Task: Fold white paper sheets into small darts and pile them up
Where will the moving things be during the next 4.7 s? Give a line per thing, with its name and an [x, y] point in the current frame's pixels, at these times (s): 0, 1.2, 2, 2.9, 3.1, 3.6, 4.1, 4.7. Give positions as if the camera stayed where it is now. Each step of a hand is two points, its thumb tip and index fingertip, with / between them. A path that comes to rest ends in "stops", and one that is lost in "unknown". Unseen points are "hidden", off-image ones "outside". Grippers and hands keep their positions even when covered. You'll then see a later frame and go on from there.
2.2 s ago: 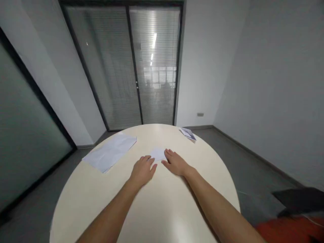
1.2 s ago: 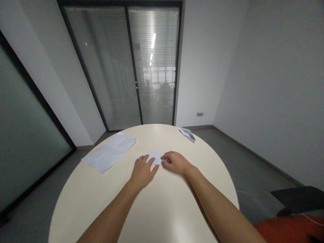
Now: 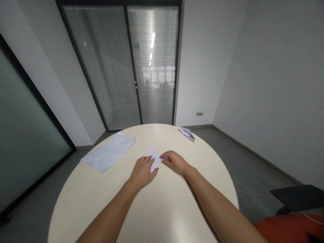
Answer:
white paper sheet being folded: [155, 160] [159, 158] [156, 154] stops
left hand: [157, 168]/[156, 160] [155, 164]/[160, 161] [148, 156]/[149, 155] [143, 159]/[143, 154] [143, 159]/[142, 156] [143, 160]/[143, 156] [143, 160]/[144, 159] [145, 161]/[149, 160]
right hand: [162, 161]/[160, 158] [165, 160]/[160, 157] [167, 153]/[166, 154] [171, 153]/[169, 148] [172, 154]/[170, 148] [171, 154]/[168, 151] [170, 155]/[168, 155] [168, 156]/[168, 159]

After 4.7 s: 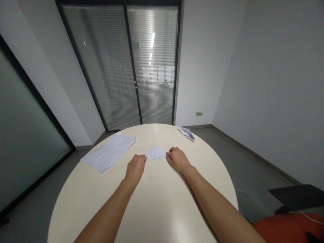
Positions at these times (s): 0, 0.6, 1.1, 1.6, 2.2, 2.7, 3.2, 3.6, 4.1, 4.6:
right hand: [167, 156]/[168, 158] [167, 157]/[167, 160] [168, 157]/[168, 159] [168, 156]/[169, 158] [169, 157]/[169, 159] [166, 156]/[166, 157] [167, 156]/[166, 156] [166, 156]/[166, 156] [166, 154]/[165, 154] [169, 155]/[166, 151]

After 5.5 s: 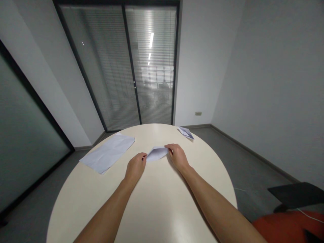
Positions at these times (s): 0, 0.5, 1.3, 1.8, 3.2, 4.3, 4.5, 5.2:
white paper sheet being folded: [157, 154] [157, 155] [156, 155] [156, 157] [158, 163] stops
left hand: [145, 157]/[148, 156] [149, 159]/[147, 148] [148, 160]/[152, 155] [153, 160]/[155, 161] [155, 167]/[156, 161] [155, 168]/[157, 162] [155, 168]/[158, 163] [156, 171]/[158, 165]
right hand: [170, 150]/[164, 147] [168, 150]/[159, 144] [161, 161]/[152, 155] [160, 163]/[154, 155] [159, 169]/[156, 156] [159, 168]/[158, 158] [160, 164]/[158, 157] [162, 162]/[161, 161]

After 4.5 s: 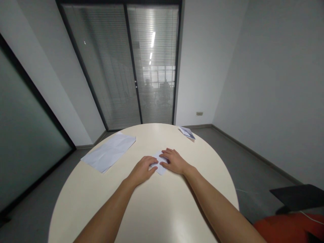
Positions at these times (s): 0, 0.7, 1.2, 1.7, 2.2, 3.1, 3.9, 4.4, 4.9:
left hand: [157, 167]/[159, 163] [157, 170]/[159, 165] [157, 167]/[160, 166] [155, 163]/[158, 164] [153, 161]/[155, 161] [152, 161]/[153, 160] [150, 160]/[151, 158] [150, 163]/[156, 160] [151, 162]/[154, 161]
right hand: [161, 164]/[159, 156] [163, 162]/[162, 161] [166, 163]/[163, 164] [164, 164]/[163, 164] [164, 159]/[163, 160] [165, 157]/[163, 158] [166, 157]/[161, 157] [165, 158]/[161, 156] [165, 158]/[165, 156]

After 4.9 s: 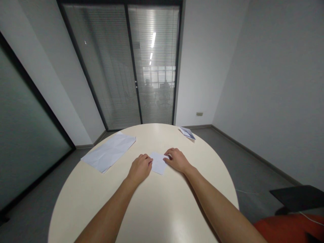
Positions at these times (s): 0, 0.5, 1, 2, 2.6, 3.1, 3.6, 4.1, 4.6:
white paper sheet being folded: [158, 163] [159, 163] [159, 169] [157, 157] [156, 154] [157, 157] stops
left hand: [151, 162]/[154, 161] [152, 163]/[155, 162] [154, 164]/[157, 156] [147, 154]/[149, 153] [147, 157]/[152, 155] [149, 164]/[153, 161] [150, 165]/[153, 163] [151, 163]/[153, 163] [151, 160]/[151, 163]
right hand: [165, 158]/[165, 157] [165, 155]/[163, 152] [162, 158]/[160, 153] [166, 152]/[162, 152] [166, 155]/[161, 155] [167, 163]/[160, 162] [161, 172]/[158, 157] [168, 160]/[163, 156] [166, 156]/[164, 157]

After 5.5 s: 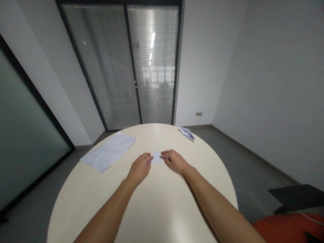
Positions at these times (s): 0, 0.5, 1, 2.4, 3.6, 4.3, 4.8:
left hand: [149, 162]/[154, 158] [152, 165]/[155, 159] [155, 167]/[156, 158] [154, 168]/[156, 159] [152, 163]/[156, 158] [153, 158]/[152, 149] [155, 161]/[158, 154]
right hand: [165, 159]/[159, 158] [163, 165]/[158, 161] [163, 159]/[159, 157] [161, 163]/[159, 160] [160, 161]/[159, 160] [160, 157]/[155, 152] [164, 155]/[159, 152]

